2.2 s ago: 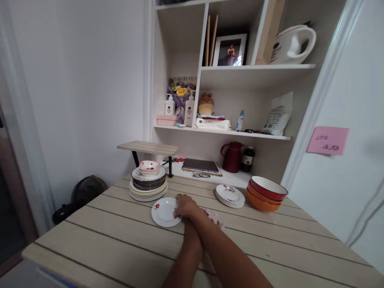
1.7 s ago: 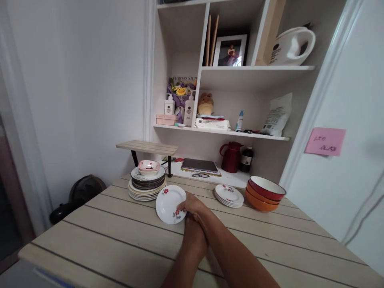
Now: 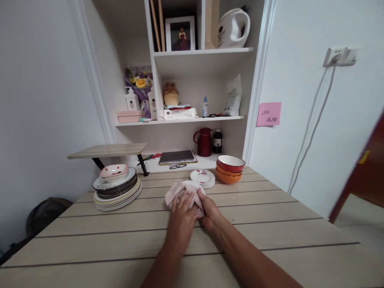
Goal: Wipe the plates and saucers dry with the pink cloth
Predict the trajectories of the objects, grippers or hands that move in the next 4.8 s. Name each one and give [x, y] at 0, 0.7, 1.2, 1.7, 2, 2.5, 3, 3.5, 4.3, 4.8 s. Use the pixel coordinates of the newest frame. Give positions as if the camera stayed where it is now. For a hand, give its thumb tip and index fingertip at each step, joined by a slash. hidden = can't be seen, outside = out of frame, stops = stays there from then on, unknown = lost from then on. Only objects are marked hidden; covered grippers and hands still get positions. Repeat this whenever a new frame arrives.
white saucer with red flowers: [191, 197] [189, 198] [184, 204] [184, 202] [181, 210] [181, 212] [181, 202] [193, 197] [178, 226] [192, 200]
pink cloth: [182, 194] [184, 203] [174, 201] [180, 195] [170, 196] [166, 206] [172, 214] [192, 199] [158, 201] [190, 208]
left hand: [194, 214]/[199, 206] [193, 214]/[199, 213] [189, 208]/[196, 203] [196, 212]/[198, 196] [180, 205]/[181, 188] [181, 210]/[186, 190] [191, 216]/[196, 194] [189, 207]/[178, 187] [153, 202]/[149, 192] [181, 218]/[185, 201]
right hand: [197, 190]/[190, 193] [197, 189]/[189, 195] [193, 192]/[183, 195] [194, 190]/[186, 194] [189, 194]/[181, 198] [187, 194]/[178, 199] [193, 191]/[183, 196] [204, 188]/[192, 187] [181, 203]/[174, 209] [199, 190]/[191, 191]

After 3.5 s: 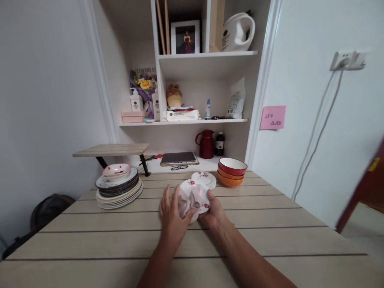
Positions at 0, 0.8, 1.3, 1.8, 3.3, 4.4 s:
white saucer with red flowers: [194, 198] [177, 227] [192, 202] [182, 215] [182, 211] [187, 210]
pink cloth: [192, 201] [158, 201] [190, 210] [186, 215] [191, 203] [188, 199]
left hand: [190, 209]/[179, 188] [153, 203]/[150, 192] [180, 219]/[185, 203] [170, 209]/[171, 205] [186, 210]/[194, 203] [184, 208]/[190, 200]
right hand: [205, 190]/[193, 189] [181, 204]/[175, 210] [200, 192]/[192, 193] [189, 196]/[181, 204] [195, 191]/[180, 198] [194, 192]/[182, 197]

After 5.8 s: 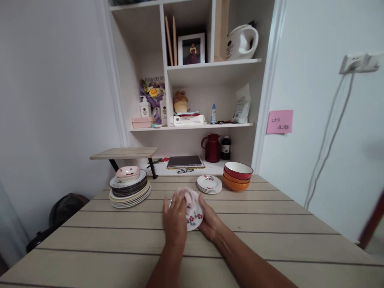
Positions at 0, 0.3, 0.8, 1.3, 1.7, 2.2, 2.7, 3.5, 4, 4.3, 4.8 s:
white saucer with red flowers: [187, 210] [191, 205] [191, 206] [185, 212] [187, 205] [193, 202] [187, 208] [191, 202] [186, 209] [189, 204] [186, 207]
pink cloth: [187, 200] [189, 203] [186, 201] [181, 198] [196, 207] [194, 210] [185, 201] [197, 214] [190, 211] [192, 208] [186, 200]
left hand: [184, 208]/[189, 199] [187, 210]/[191, 204] [184, 207]/[185, 205] [179, 203]/[179, 197] [190, 209]/[194, 204] [184, 210]/[190, 206] [179, 204]/[180, 195] [191, 210]/[195, 207] [188, 203]/[181, 198] [190, 206]/[186, 201] [191, 207]/[189, 193]
right hand: [198, 195]/[186, 197] [202, 192]/[188, 194] [202, 193]/[188, 194] [195, 194]/[183, 198] [200, 192]/[188, 196] [205, 190]/[191, 192] [198, 193]/[184, 194] [202, 190]/[189, 195] [196, 193]/[182, 197] stops

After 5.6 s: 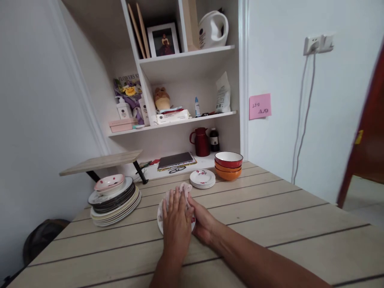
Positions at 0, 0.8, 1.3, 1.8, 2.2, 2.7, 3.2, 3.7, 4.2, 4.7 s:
white saucer with red flowers: [176, 214] [186, 197] [178, 212] [184, 206] [185, 208] [194, 194] [182, 227] [190, 198] [192, 199] [190, 203]
pink cloth: [182, 197] [194, 206] [184, 199] [187, 204] [177, 201] [190, 211] [160, 207] [182, 217] [176, 217] [162, 217]
left hand: [187, 208]/[184, 191] [206, 220]/[206, 205] [191, 210]/[185, 193] [190, 210]/[191, 197] [176, 205]/[172, 192] [186, 212]/[187, 205] [162, 203]/[157, 205] [172, 203]/[178, 203] [168, 202]/[166, 208] [150, 201]/[152, 208]
right hand: [187, 193]/[173, 198] [201, 181]/[183, 191] [190, 191]/[175, 196] [195, 187]/[181, 193] [194, 189]/[179, 194] [206, 179]/[193, 181] [185, 197]/[174, 208] [200, 184]/[186, 189] [200, 185]/[191, 189] [198, 187]/[190, 191]

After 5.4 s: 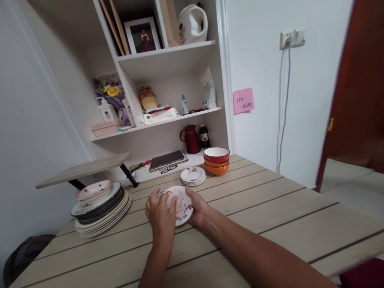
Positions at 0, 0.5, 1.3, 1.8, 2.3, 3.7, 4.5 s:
white saucer with red flowers: [178, 206] [179, 200] [174, 206] [177, 201] [171, 214] stops
left hand: [174, 197]/[171, 199] [166, 201]/[165, 201] [179, 206]/[184, 200] [182, 205]/[175, 195] [172, 205]/[172, 190] [176, 207]/[180, 198] [165, 203]/[164, 198]
right hand: [184, 187]/[170, 193] [185, 184]/[173, 188] [183, 186]/[172, 193] [187, 182]/[172, 189] [179, 188]/[166, 197] [178, 189]/[171, 200] [175, 191]/[168, 200]

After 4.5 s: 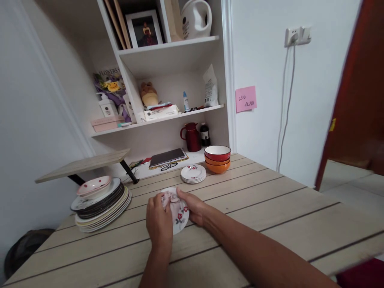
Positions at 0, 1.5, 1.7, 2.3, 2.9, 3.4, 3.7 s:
white saucer with red flowers: [172, 210] [178, 198] [179, 194] [174, 205] [176, 209] [170, 210] [172, 208]
pink cloth: [172, 203] [178, 194] [179, 188] [177, 197] [176, 199] [168, 203] [174, 192]
left hand: [165, 200]/[164, 195] [168, 196]/[157, 183] unknown
right hand: [176, 189]/[168, 197] [179, 192]/[175, 188] [180, 187]/[176, 184] [175, 194]/[178, 188] [184, 196]/[171, 179] [172, 215]/[164, 195] [180, 201]/[168, 191]

